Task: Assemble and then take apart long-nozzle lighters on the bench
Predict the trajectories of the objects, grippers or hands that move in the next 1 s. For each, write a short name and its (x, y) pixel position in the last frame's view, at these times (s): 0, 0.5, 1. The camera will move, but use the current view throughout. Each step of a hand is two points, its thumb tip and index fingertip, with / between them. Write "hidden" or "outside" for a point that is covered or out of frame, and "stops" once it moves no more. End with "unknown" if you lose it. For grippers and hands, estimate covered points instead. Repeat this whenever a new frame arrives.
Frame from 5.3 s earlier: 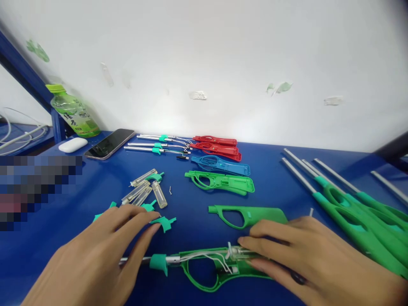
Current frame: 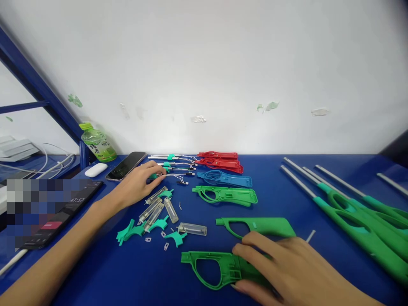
open green lighter casing half: (233, 269) (248, 234) (264, 228)
right hand: (245, 282)/(236, 254) (258, 248)/(251, 229) (275, 234)/(268, 221)

